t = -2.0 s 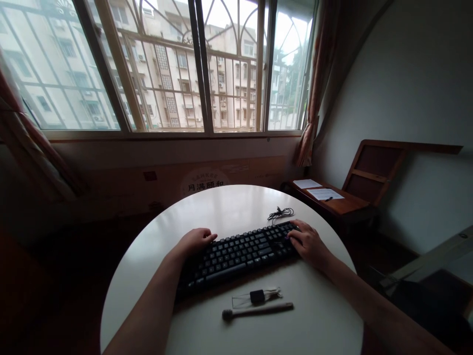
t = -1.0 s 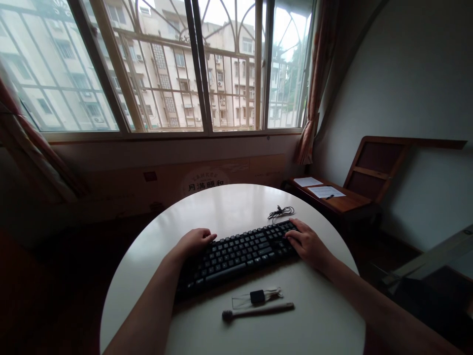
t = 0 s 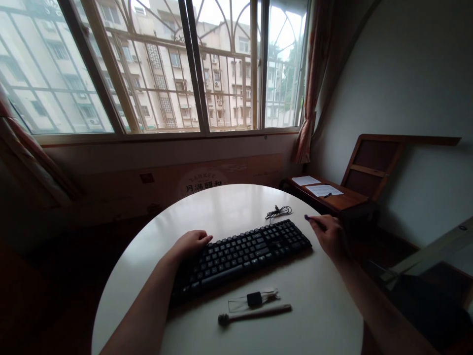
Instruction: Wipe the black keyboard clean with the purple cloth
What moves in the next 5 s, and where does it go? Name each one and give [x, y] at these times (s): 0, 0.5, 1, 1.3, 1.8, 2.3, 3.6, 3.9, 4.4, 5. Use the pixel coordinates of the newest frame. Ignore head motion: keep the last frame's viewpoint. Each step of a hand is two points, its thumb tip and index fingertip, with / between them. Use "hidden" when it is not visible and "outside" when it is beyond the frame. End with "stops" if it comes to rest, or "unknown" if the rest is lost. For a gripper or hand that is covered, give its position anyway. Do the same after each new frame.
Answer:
small purple cloth: [307, 218] [293, 229] hidden hidden hidden hidden [298, 229] stops
right hand: [311, 221]/[309, 220] [297, 235]/[291, 228] [296, 238]/[289, 235] [296, 236]/[290, 233] [300, 237]/[291, 235] [294, 237]/[288, 233] [299, 231]/[297, 230] [296, 233]/[293, 232] [296, 235]/[293, 234] [298, 230]/[294, 228]

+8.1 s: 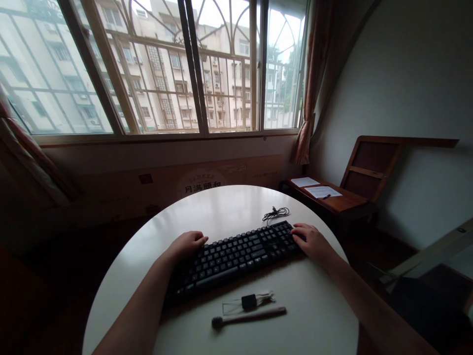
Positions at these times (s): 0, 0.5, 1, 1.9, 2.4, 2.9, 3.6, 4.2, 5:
right hand: [294, 235]/[290, 234] [294, 233]/[292, 232] [295, 234]/[290, 226] [296, 235]/[291, 232] [298, 237]/[294, 237] [302, 227]/[298, 227] [296, 233]/[290, 227] [292, 230]/[290, 233] [294, 227]/[293, 228]

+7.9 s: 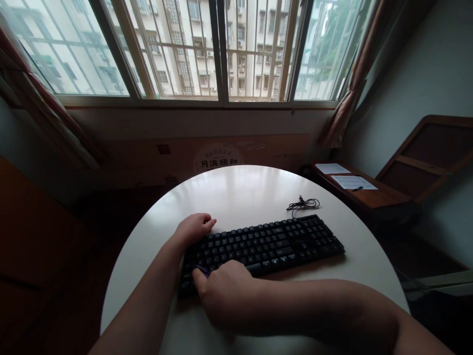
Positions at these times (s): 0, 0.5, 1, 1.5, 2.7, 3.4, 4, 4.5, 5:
small purple cloth: [202, 270] [199, 271] [202, 270] [210, 272] hidden [196, 277] [197, 277] hidden hidden
right hand: [209, 310]/[194, 271] [214, 293]/[197, 285] [221, 277]/[196, 280] [227, 279]/[205, 284] unknown

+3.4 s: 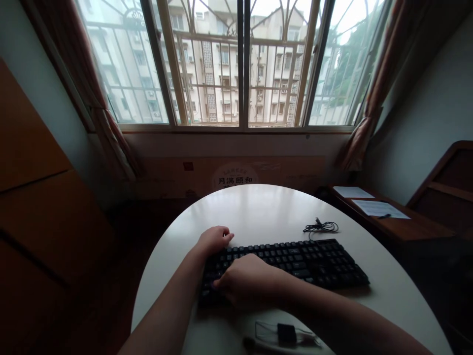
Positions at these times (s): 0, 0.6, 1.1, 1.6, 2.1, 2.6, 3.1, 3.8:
small purple cloth: [217, 282] [219, 282] hidden hidden hidden [223, 283] [224, 282] [240, 275]
right hand: [223, 294]/[221, 296] [228, 295]/[229, 296] [217, 304]/[216, 296] [217, 306]/[214, 296] [224, 295]/[227, 296] [231, 294]/[232, 300] [231, 290]/[224, 296] [244, 282]/[236, 281]

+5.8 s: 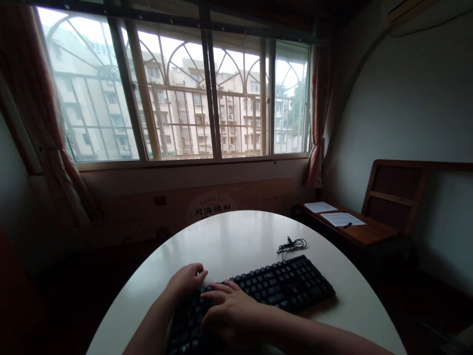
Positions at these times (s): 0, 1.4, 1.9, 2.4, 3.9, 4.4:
left hand: [206, 271]/[202, 280] [214, 272]/[209, 283] stops

